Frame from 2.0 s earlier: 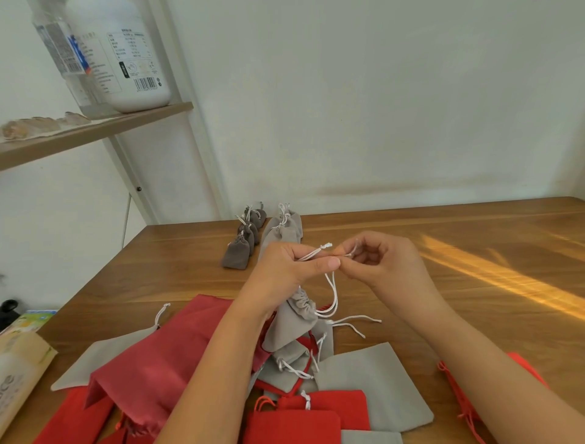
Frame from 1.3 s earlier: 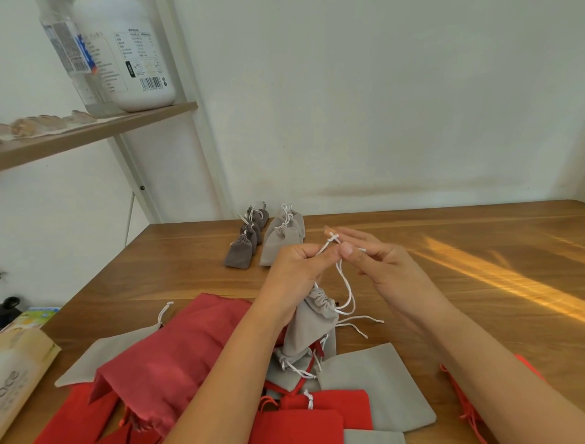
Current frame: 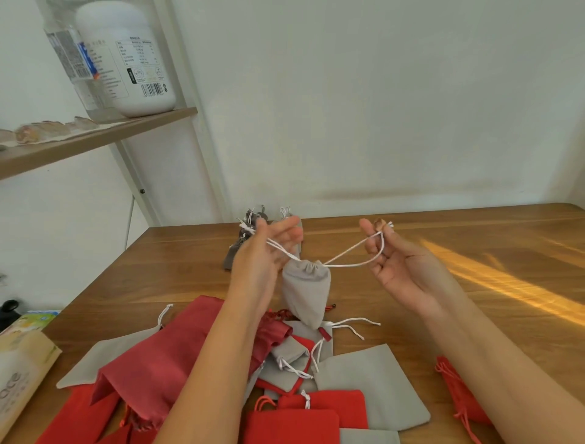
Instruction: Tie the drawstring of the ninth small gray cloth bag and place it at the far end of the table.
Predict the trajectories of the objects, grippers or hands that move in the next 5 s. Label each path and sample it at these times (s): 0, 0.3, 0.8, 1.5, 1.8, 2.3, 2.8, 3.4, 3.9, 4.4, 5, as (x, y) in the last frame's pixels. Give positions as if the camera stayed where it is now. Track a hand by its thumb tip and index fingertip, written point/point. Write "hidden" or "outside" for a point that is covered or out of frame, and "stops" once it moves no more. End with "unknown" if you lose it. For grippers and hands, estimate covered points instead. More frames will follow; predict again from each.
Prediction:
small gray drawstring bag: (307, 290) (301, 236) (310, 232) (327, 305) (334, 304) (340, 309) (337, 306) (342, 297) (351, 297) (353, 298) (351, 281)
left hand: (262, 219)/(299, 222) (236, 221)/(271, 214) (248, 225)/(255, 245) (299, 229)/(322, 260) (335, 258)/(334, 280) (351, 267)/(364, 280) (328, 251)/(341, 256) (328, 254)/(342, 262) (331, 255)/(331, 246) (346, 260)/(346, 250) (319, 233)/(329, 244)
right hand: (380, 229)/(373, 225) (384, 230)/(382, 229) (400, 237)/(400, 233) (354, 247)/(352, 255) (339, 261)/(328, 257) (348, 248)/(332, 255) (351, 248)/(342, 242) (348, 261)/(330, 264) (350, 242)/(336, 274) (347, 248)/(333, 256) (375, 236)/(374, 239)

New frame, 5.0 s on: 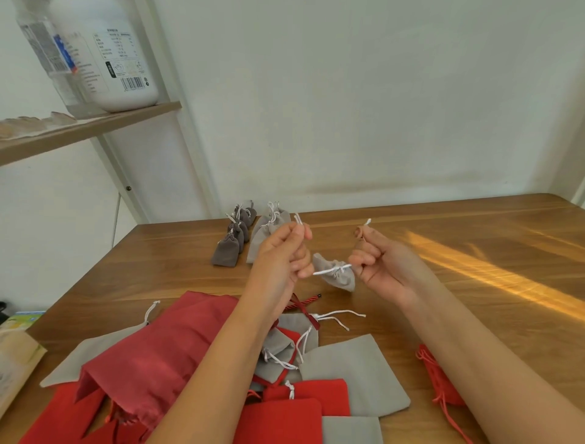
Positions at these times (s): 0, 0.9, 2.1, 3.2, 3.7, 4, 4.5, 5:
small gray drawstring bag: (335, 274) (347, 298) (329, 294) (318, 279) (328, 273) (343, 262) (344, 270) (340, 283)
left hand: (302, 226)/(312, 237) (332, 275)/(330, 293) (317, 255)/(331, 263) (321, 265)/(300, 256) (315, 253)/(316, 247) (311, 243)/(316, 238) (320, 246)/(324, 241) (322, 249)/(328, 243)
right hand: (360, 228)/(357, 232) (321, 256)/(311, 247) (363, 221)/(357, 229) (324, 265)/(313, 254) (322, 257)/(316, 252) (316, 254)/(311, 246) (325, 245)/(321, 241) (328, 252)/(325, 251)

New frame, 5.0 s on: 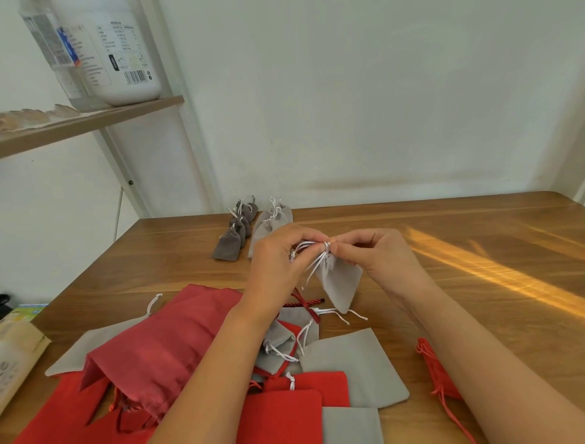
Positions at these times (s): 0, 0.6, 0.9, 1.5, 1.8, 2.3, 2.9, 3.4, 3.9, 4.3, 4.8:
small gray drawstring bag: (341, 277) (355, 275) (342, 275) (337, 279) (342, 273) (337, 257) (335, 252) (348, 258) (351, 265) (346, 257) (313, 272)
left hand: (324, 244)/(330, 237) (325, 252)/(328, 256) (319, 243)/(324, 252) (330, 253)/(336, 259) (333, 252)/(338, 258) (334, 254)/(339, 262) (338, 255)/(343, 264) (342, 257)/(348, 265) (341, 261)/(346, 268) (331, 243)/(339, 250) (299, 217)/(307, 235)
right hand: (329, 247)/(327, 246) (347, 242)/(341, 252) (337, 238)/(334, 252) (345, 247)/(348, 249) (344, 239)/(342, 247) (344, 239)/(345, 242) (352, 238)/(351, 234) (356, 232)/(368, 227) (360, 232)/(343, 224) (360, 226)/(344, 225) (326, 238)/(324, 238)

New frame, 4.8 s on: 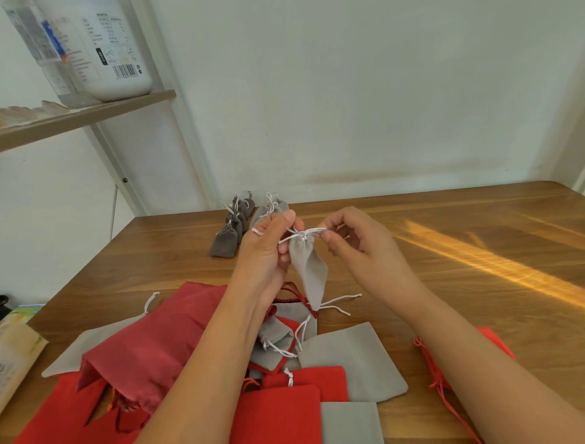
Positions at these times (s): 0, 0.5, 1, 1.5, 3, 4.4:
small gray drawstring bag: (310, 267) (327, 279) (329, 275) (341, 278) (325, 228) (353, 288)
left hand: (294, 212)/(303, 230) (301, 228)/(316, 231) (296, 226)/(317, 231) (328, 262)/(325, 276) (321, 260)/(314, 256) (323, 259)/(324, 255)
right hand: (322, 233)/(320, 232) (322, 231)/(319, 227) (323, 234)/(321, 229) (321, 244)/(317, 239) (332, 239)/(319, 228) (326, 239)/(334, 261)

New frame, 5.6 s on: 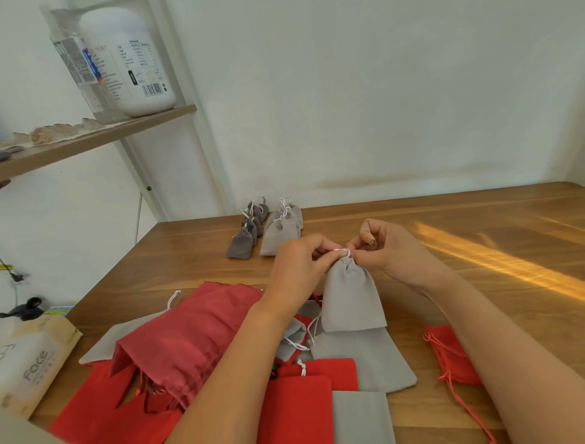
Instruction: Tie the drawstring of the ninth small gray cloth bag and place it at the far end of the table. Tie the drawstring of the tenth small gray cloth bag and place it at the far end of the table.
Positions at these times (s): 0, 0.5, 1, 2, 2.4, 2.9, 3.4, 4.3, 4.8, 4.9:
small gray drawstring bag: (352, 296) (361, 276) (358, 277) (346, 255) (280, 232) (284, 248) (282, 252) (278, 257) (273, 256) (273, 256)
red velvet pouch: (296, 411) (296, 411) (296, 411) (296, 411) (296, 411) (296, 411) (296, 411) (296, 411) (241, 441) (267, 380)
left hand: (342, 250)/(344, 247) (346, 245)/(344, 248) (350, 249)/(348, 254) (341, 246)/(330, 237) (262, 233)/(265, 228) (267, 250)/(270, 245) (274, 256)/(276, 256) (274, 231)/(276, 239) (263, 257)/(262, 268) (257, 266)/(256, 279)
right hand: (348, 257)/(369, 245) (357, 241)/(351, 233) (353, 245)/(353, 235) (365, 221)/(368, 211) (342, 269)/(339, 248) (342, 270)/(338, 249) (341, 273)/(338, 255) outside/(244, 426) (260, 429)/(254, 402) (281, 369)/(275, 345)

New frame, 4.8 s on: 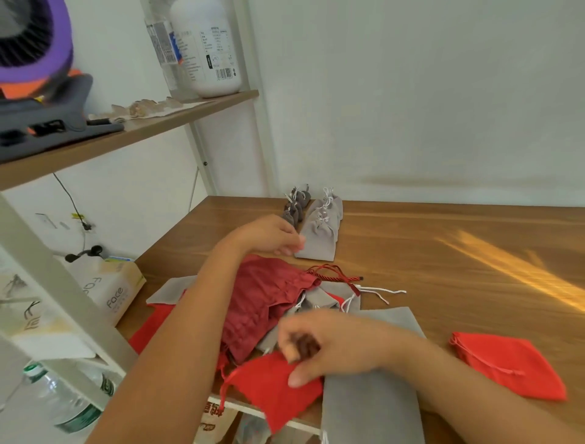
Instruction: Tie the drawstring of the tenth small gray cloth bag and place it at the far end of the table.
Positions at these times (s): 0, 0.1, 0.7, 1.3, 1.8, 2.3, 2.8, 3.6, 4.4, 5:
small gray drawstring bag: (370, 409) (370, 409) (370, 409) (365, 360) (403, 253) (390, 250) (393, 231) (374, 241) (388, 247) (384, 249)
red velvet pouch: (277, 386) (302, 344) (386, 288) (400, 287) stops
red velvet pouch: (358, 343) (358, 343) (358, 343) (285, 313) (331, 354) stops
large maroon satin bag: (251, 298) (251, 298) (251, 298) (171, 310) (211, 291) stops
bunch of small gray and red pouches: (318, 300) (317, 301) (313, 308) (245, 279) (283, 330) (297, 307) stops
left hand: (304, 240)/(302, 250) (299, 248)/(296, 259) (327, 315)/(327, 291) (254, 272)/(241, 275) (297, 304)/(286, 304) (323, 268)/(315, 275) (358, 208)/(365, 241) (354, 214)/(365, 214) (346, 216)/(354, 214) (345, 209)/(357, 218)
right hand: (291, 382)/(290, 359) (315, 338)/(313, 316) (355, 320)/(360, 279) (378, 351)/(383, 334) (418, 237)/(406, 228) (394, 242)/(388, 229) (401, 234)/(411, 223) (412, 215)/(397, 211) (435, 207)/(423, 198) (440, 206)/(420, 202)

